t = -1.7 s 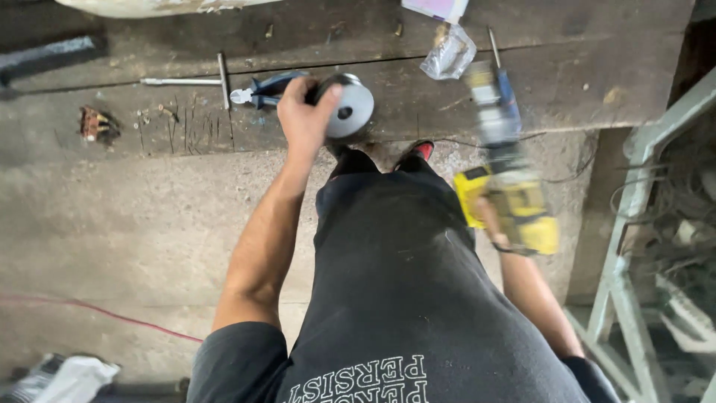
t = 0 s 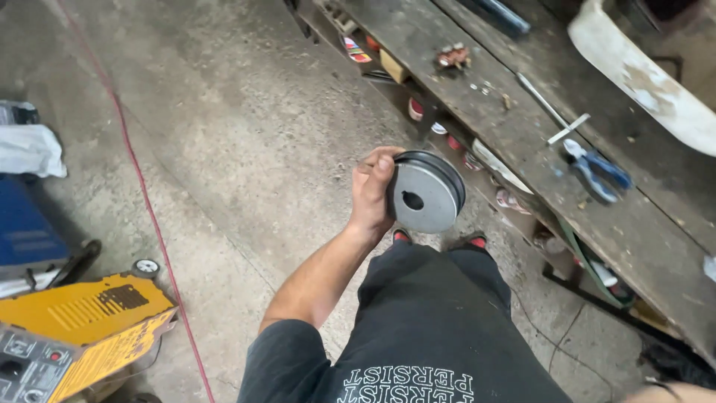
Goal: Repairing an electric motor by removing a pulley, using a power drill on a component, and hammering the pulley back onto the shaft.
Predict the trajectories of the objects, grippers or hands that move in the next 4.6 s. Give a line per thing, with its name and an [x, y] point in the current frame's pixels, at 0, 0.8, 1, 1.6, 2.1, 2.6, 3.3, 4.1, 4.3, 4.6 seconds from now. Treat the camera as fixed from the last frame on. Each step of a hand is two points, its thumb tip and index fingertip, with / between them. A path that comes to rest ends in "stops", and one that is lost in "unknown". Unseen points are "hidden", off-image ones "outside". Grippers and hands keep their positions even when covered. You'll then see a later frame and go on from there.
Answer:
round metal double-groove pulley: [425, 193] [341, 53] [331, 8] outside outside outside outside outside stops
left hand: [390, 155]/[406, 152] [347, 25]/[323, 14] outside outside outside outside outside outside outside outside
right hand: [665, 358]/[674, 362] [373, 61]/[354, 60] [359, 9]/[336, 20] outside outside outside outside outside outside outside

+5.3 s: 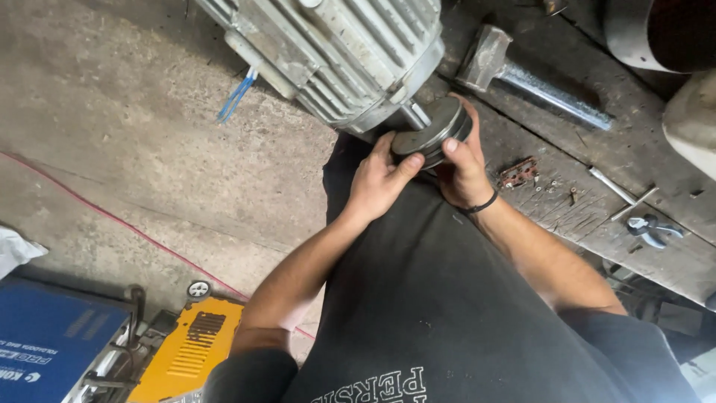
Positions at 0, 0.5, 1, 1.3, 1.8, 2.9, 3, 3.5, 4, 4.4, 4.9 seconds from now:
short sledgehammer with metal handle: [528, 82] [528, 82] [528, 82] [528, 82] [528, 82] [528, 82] [528, 82] [528, 82] [457, 160] [412, 209] [422, 224]
left hand: [420, 153]/[398, 134] [432, 154]/[406, 123] [436, 159]/[422, 115] [437, 159]/[420, 118] [410, 173]/[386, 127] [405, 164]/[445, 104] [408, 159]/[443, 102] [414, 166]/[446, 107] [412, 154]/[447, 94] [411, 158]/[445, 97] [411, 160]/[444, 101]
right hand: [451, 140]/[457, 95] [451, 140]/[455, 96] [451, 138]/[455, 94] [448, 137]/[453, 93] [434, 169]/[473, 111] [424, 161]/[464, 104] [433, 158]/[470, 108] unknown

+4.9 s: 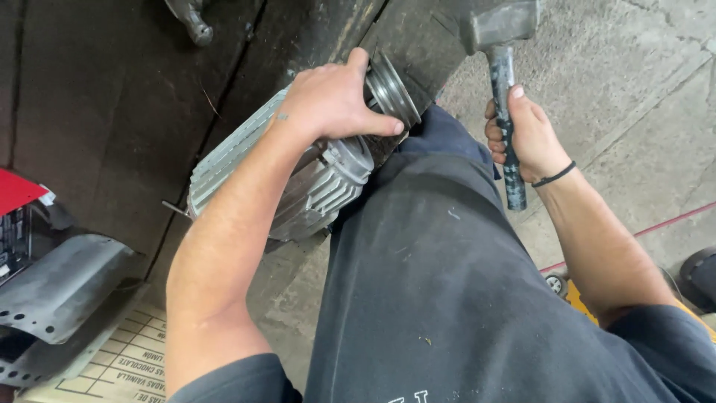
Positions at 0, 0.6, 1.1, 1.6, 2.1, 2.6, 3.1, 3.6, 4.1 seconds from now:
short sledgehammer with metal handle: [505, 98] [499, 100] [499, 101] [521, 95] [526, 99] [490, 115] [459, 133] [460, 130] [461, 136]
left hand: [399, 130]/[356, 79] [399, 130]/[357, 83] [398, 132]/[357, 82] [399, 133]/[357, 81] [397, 131]/[354, 81] [399, 126]/[354, 79] [390, 77]/[370, 51] [385, 51]/[346, 77] [377, 41]/[363, 49]
right hand: [512, 86]/[486, 117] [513, 87]/[485, 122] [505, 90]/[480, 124] [532, 78]/[500, 114] [538, 80]/[505, 115] [498, 106]/[480, 140] [468, 122]/[455, 149] [465, 119]/[453, 150] [466, 129]/[458, 156]

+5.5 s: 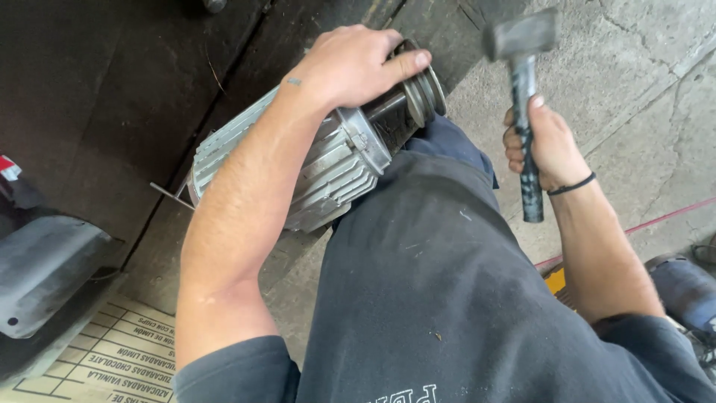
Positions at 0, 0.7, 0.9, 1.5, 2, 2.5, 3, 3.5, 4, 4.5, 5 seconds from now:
short sledgehammer with metal handle: [525, 106] [496, 111] [498, 129] [515, 119] [506, 124] [498, 135] [481, 130] [482, 130] [470, 131] [474, 137] [503, 117]
left hand: [430, 54]/[394, 41] [423, 26]/[395, 14] [432, 60]/[399, 36] [430, 55]/[395, 39] [429, 40]/[398, 26] [429, 33]/[392, 34] [421, 6]/[393, 31] [408, 21]/[387, 29] [417, 33]/[395, 34] [423, 47]/[399, 40] [439, 13]/[401, 53]
right hand: [533, 94]/[505, 126] [509, 95]/[485, 129] [506, 119]/[487, 147] [523, 109]/[501, 139] [512, 118]/[494, 145] [505, 129]/[489, 151] [489, 124]/[474, 146] [492, 122]/[475, 146] [475, 126]/[462, 151] [477, 132]/[465, 155] [510, 109]/[493, 134]

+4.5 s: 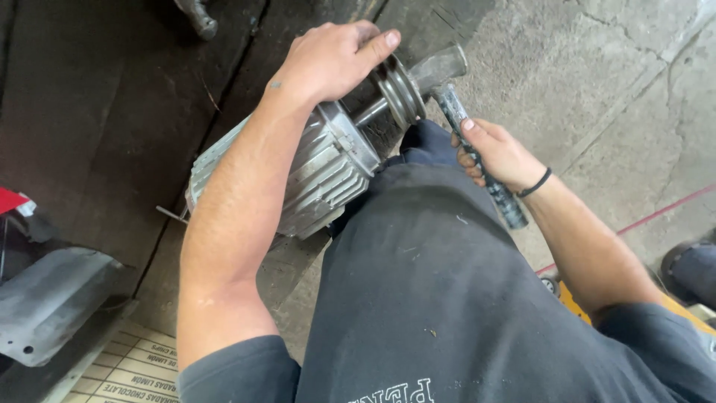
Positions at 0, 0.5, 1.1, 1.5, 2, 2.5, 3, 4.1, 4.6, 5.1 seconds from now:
short sledgehammer with metal handle: [463, 129] [489, 106] [468, 126] [554, 77] [550, 97] [524, 116] [514, 120] [521, 114] [485, 145] [461, 132]
left hand: [400, 43]/[379, 44] [407, 4]/[380, 51] [409, 45]/[376, 55] [381, 16]/[372, 21] [406, 75]/[379, 56] [382, 36]/[369, 38] [383, 38]/[370, 38] [387, 57]/[375, 52] [388, 59]/[373, 52] [397, 61]/[364, 78]
right hand: [465, 123]/[457, 148] [494, 98]/[482, 124] [481, 106]/[473, 135] [561, 67]/[530, 97] [560, 78]/[529, 109] [529, 106]/[507, 134] [514, 115]/[497, 139] [518, 111]/[502, 135] [481, 139]/[476, 156] [457, 139]/[453, 152]

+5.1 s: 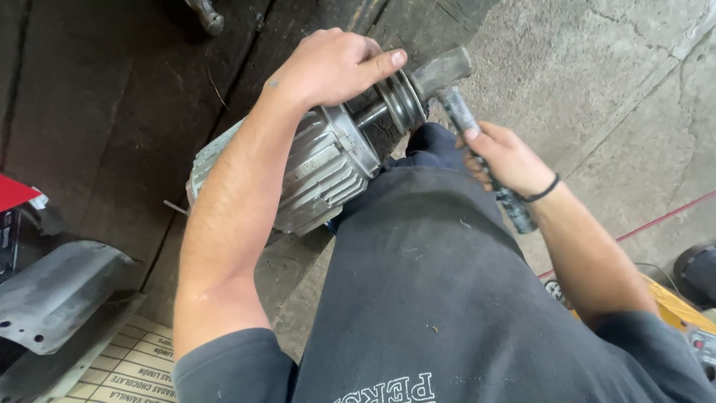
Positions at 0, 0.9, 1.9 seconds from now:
short sledgehammer with metal handle: [470, 129] [548, 87] [527, 120]
left hand: [407, 55]/[373, 74] [420, 57]/[384, 62] [393, 52]/[381, 46]
right hand: [466, 135]/[462, 148] [540, 85]/[525, 103] [523, 119]/[511, 135]

